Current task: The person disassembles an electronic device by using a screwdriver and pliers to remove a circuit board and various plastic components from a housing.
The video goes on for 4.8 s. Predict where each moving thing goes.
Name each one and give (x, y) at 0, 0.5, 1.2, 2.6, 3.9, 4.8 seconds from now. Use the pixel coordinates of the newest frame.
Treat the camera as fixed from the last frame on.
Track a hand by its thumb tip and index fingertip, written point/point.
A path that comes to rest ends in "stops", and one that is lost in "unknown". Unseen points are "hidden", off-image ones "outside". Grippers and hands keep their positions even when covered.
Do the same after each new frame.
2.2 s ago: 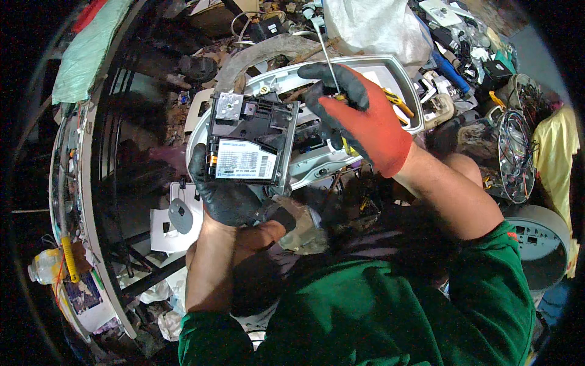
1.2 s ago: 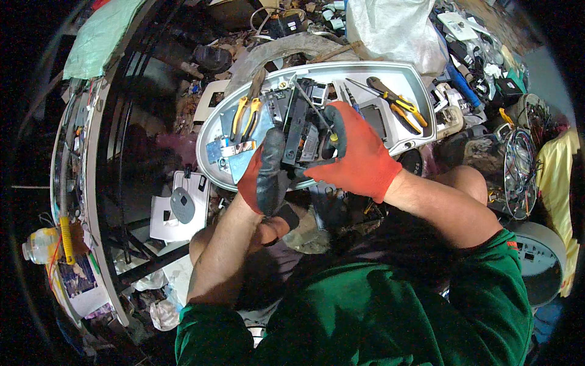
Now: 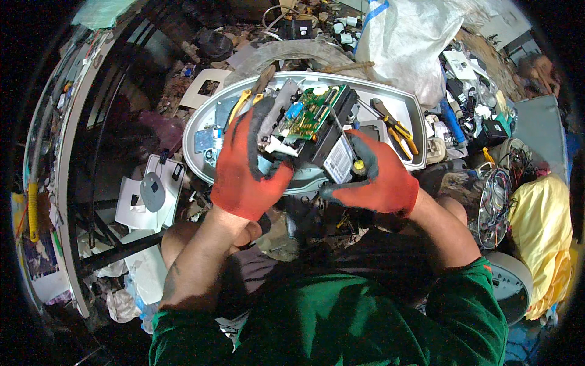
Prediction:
black module with green circuit board: (308, 126) (299, 123) (295, 102) (240, 106) (237, 119) (243, 112)
yellow and black screwdriver: (355, 158) (359, 161) (357, 147) (364, 136) hidden (405, 117)
yellow-handled pliers: (393, 125) (393, 125) (393, 125) (393, 125) (404, 109) (396, 131)
left hand: (283, 162)/(264, 105) (275, 152)/(246, 100) (270, 132)/(283, 118) (269, 148)/(260, 135) (274, 166)/(263, 134) (267, 162)/(269, 144)
right hand: (334, 198)/(333, 136) (335, 191)/(328, 141) (298, 159)/(301, 116) (376, 129)/(371, 108) (405, 128)/(405, 115) (408, 143)/(413, 128)

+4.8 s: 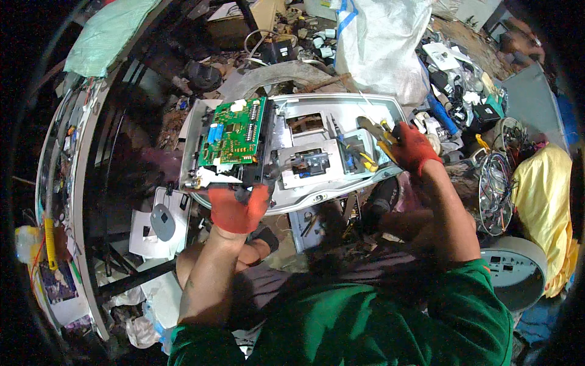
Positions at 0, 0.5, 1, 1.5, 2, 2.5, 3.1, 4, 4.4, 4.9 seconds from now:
black module with green circuit board: (230, 145) (223, 131) (224, 133) (233, 143) (240, 139) (211, 137) (209, 141) (260, 155) (266, 160) (271, 163)
yellow and black screwdriver: (382, 122) (382, 122) (382, 122) (382, 122) (382, 122) (382, 122) (351, 136) (296, 163) (298, 165) (305, 166)
yellow-handled pliers: (382, 136) (386, 113) (352, 141) (303, 166) (304, 165) (370, 130) (374, 131) (379, 133) stops
left hand: (257, 186)/(257, 170) (188, 138)/(229, 115) (185, 143)/(224, 118) (204, 144)/(237, 133) (229, 147)/(247, 140) (181, 145)/(215, 123) (172, 145)/(208, 125) (229, 145)/(261, 149) (247, 158)/(263, 159) (248, 164)/(264, 164)
right hand: (395, 146)/(399, 130) (395, 136)/(387, 127) (361, 166)/(357, 140) (328, 203)/(319, 157) (321, 200)/(314, 154) (374, 144)/(382, 130) (383, 125)/(383, 108) (321, 189)/(305, 160) (326, 189)/(312, 164) (317, 181)/(319, 169)

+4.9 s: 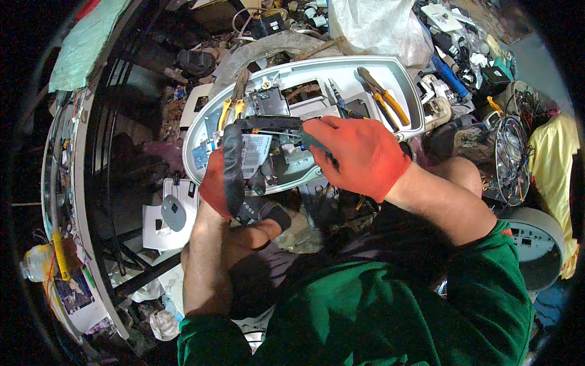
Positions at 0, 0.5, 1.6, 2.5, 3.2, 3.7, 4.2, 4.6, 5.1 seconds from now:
black module with green circuit board: (265, 137) (263, 138) (257, 137) (231, 128) (229, 124) (249, 136) (252, 138) (253, 146) (245, 135)
yellow and black screwdriver: (298, 136) (292, 131) (293, 123) (317, 136) (301, 125) (291, 128) (305, 128) (307, 128) (312, 120)
left hand: (240, 142)/(258, 140) (262, 158)/(251, 130) (265, 168)/(257, 150) (256, 168)/(254, 149) (243, 153)/(233, 142) (263, 165)/(253, 147) (269, 162)/(265, 145) (264, 170)/(261, 159) (265, 186)/(261, 161)
right hand: (315, 151)/(316, 138) (310, 145)/(312, 126) (293, 152)/(279, 102) (294, 159)/(286, 124) (287, 153)/(285, 98) (288, 148)/(267, 108) (287, 141)/(280, 115) (294, 148)/(279, 126) (304, 118)/(292, 117)

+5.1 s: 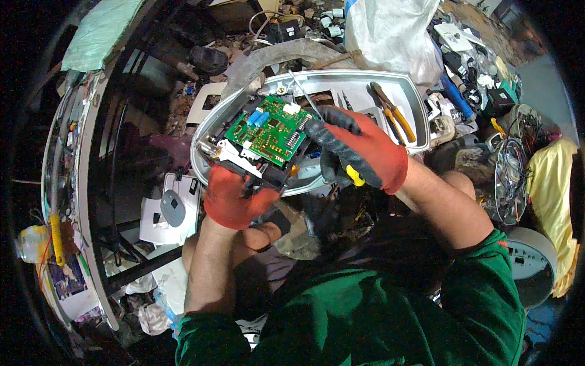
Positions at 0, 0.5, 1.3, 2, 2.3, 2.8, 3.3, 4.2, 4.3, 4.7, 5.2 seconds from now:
black module with green circuit board: (261, 137) (237, 122) (249, 124) (259, 132) (253, 129) (253, 139) (257, 151) (246, 149) (238, 154) (230, 141) (203, 161)
yellow and black screwdriver: (329, 130) (325, 127) (306, 138) (318, 145) (330, 143) (379, 101) (383, 117) stops
yellow and black screwdriver: hidden hidden hidden hidden hidden (373, 130) (365, 128) (370, 125) (365, 130) (332, 164) (306, 192)
left hand: (275, 190)/(274, 165) (245, 146)/(231, 128) (240, 170)/(232, 154) (263, 167)/(251, 160) (255, 158)/(247, 153) (232, 135)/(250, 136) (270, 171)/(250, 164) (256, 165)/(234, 166) (250, 166)/(235, 165) (220, 173)/(210, 152) (142, 178)/(191, 135)
right hand: (322, 128)/(308, 125) (336, 145)/(319, 108) (344, 175)/(321, 152) (352, 173)/(329, 152) (348, 163)/(326, 138) (374, 106)/(373, 87) (374, 141)/(376, 127) (378, 141)/(377, 114) (378, 140)/(379, 114) (350, 184)/(338, 151) (335, 215)/(313, 179)

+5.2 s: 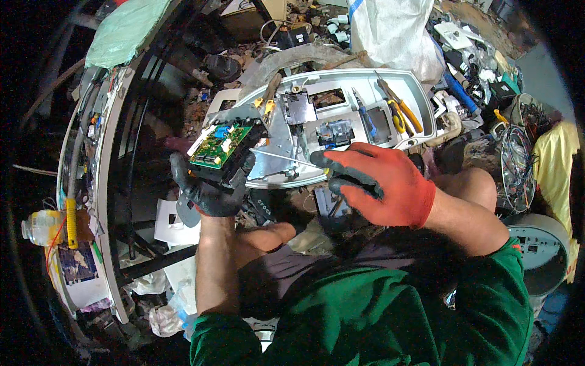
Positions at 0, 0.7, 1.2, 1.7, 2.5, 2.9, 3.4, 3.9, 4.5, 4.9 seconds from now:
black module with green circuit board: (227, 146) (229, 148) (232, 148) (234, 161) (209, 135) (209, 121) (235, 115) stops
yellow and black screwdriver: (324, 168) (314, 174) (323, 172) (324, 180) (322, 171) (308, 156) (297, 140) (320, 134) (324, 130) (314, 136)
left hand: (168, 160)/(216, 123) (178, 153)/(222, 123) (182, 152)/(226, 124) (177, 157)/(218, 126) (184, 157)/(220, 127) (189, 147)/(229, 121) (199, 137)/(239, 111) (196, 141)/(237, 115) (195, 136)/(236, 110) (196, 140)/(233, 115)
right hand: (352, 188)/(330, 154) (340, 191)/(317, 159) (343, 193)/(323, 155) (349, 198)/(326, 162) (348, 186)/(328, 154) (326, 173)/(312, 142) (314, 157)/(302, 122) (341, 149)/(325, 120) (345, 144)/(330, 120) (339, 150)/(320, 122)

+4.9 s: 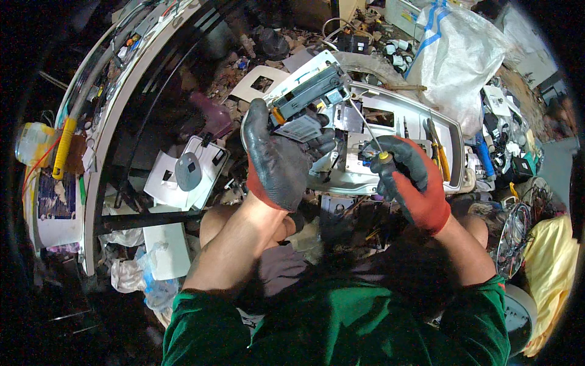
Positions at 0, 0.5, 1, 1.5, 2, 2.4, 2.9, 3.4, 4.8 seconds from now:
black module with green circuit board: (306, 94) (282, 102) (289, 105) (301, 124) (288, 126) (296, 120) (320, 136) (320, 141) (289, 130)
yellow-handled pliers: (440, 146) (440, 146) (440, 146) (440, 146) (440, 146) (440, 146) (435, 147) (439, 144) (412, 167)
yellow and black screwdriver: (383, 156) (397, 175) (414, 159) (403, 162) (400, 167) (409, 176) stops
left hand: (254, 106)/(304, 97) (260, 119)/(305, 109) (265, 117)/(311, 112) (251, 116)/(301, 105) (251, 117)/(300, 101) (248, 117)/(293, 103) (248, 118)/(308, 103) (250, 122)/(302, 105) (221, 106)/(272, 92)
right hand: (393, 176)/(385, 142) (378, 204)/(375, 162) (396, 182)/(394, 149) (398, 180)/(392, 157) (390, 180)/(379, 164) (424, 175)/(422, 154) (434, 180)/(438, 154) (447, 164)/(451, 152) (427, 205)/(422, 175)

